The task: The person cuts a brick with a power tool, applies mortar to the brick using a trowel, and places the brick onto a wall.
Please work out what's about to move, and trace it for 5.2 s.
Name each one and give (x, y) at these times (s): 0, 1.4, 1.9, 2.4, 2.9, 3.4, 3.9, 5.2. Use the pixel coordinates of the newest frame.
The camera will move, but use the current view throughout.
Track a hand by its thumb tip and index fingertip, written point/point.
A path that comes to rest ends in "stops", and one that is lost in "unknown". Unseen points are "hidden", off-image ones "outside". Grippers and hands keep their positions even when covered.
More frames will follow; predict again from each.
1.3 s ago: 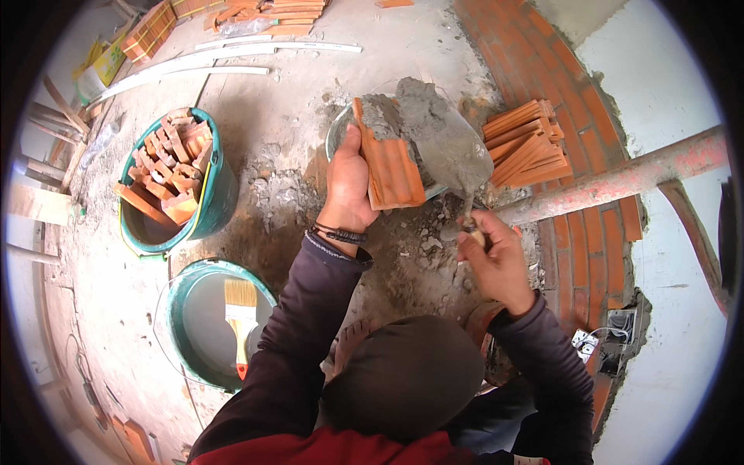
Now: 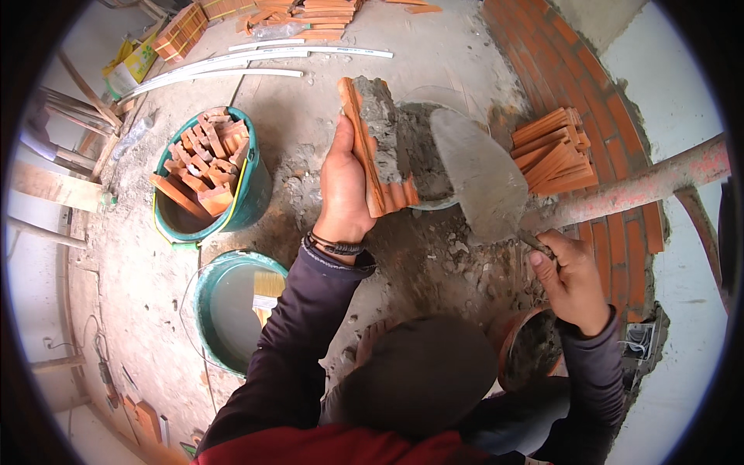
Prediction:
orange brick tile with mortar: (378, 145) (375, 189) (364, 218) (369, 215) (366, 216) (366, 213) (375, 200) (427, 149)
metal masonry trowel: (486, 184) (490, 204) (453, 156) (425, 167) (448, 162) (450, 129) (452, 145) (532, 215)
left hand: (336, 119)/(372, 117) (343, 168)/(377, 158) (323, 196)/(363, 186) (336, 195)/(377, 190) (330, 196)/(371, 193) (330, 196)/(368, 191) (347, 182)/(378, 174) (389, 119)/(440, 109)
right hand: (531, 253)/(544, 260) (538, 233)/(547, 238) (482, 144)/(486, 147) (449, 163)/(474, 166) (480, 159)/(487, 154) (477, 135)/(487, 131) (477, 171)/(488, 183) (511, 298)/(524, 285)

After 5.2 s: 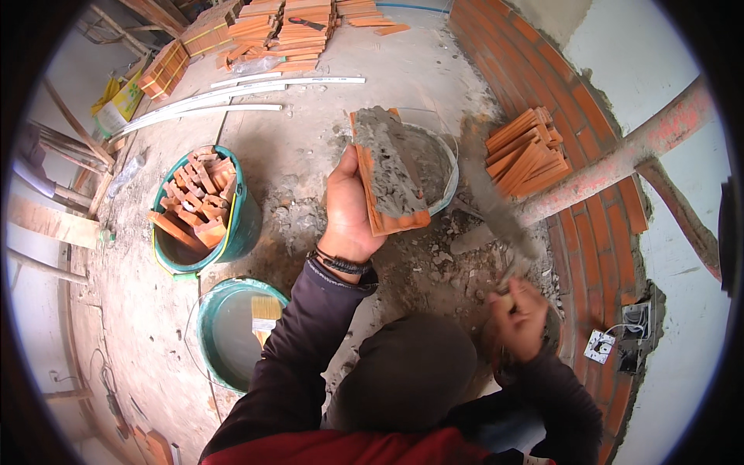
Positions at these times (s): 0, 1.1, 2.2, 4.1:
orange brick tile with mortar: (388, 170) (400, 208) (412, 217) (344, 229)
metal masonry trowel: (500, 215) (464, 267) (483, 239) (501, 266)
left hand: (352, 147)/(396, 132) (375, 180)/(410, 177) (393, 186)/(428, 197) (313, 206)/(346, 189)
right hand: (489, 296)/(501, 282) (523, 310)/(541, 317) (554, 268)/(578, 262) (544, 304)/(545, 304)

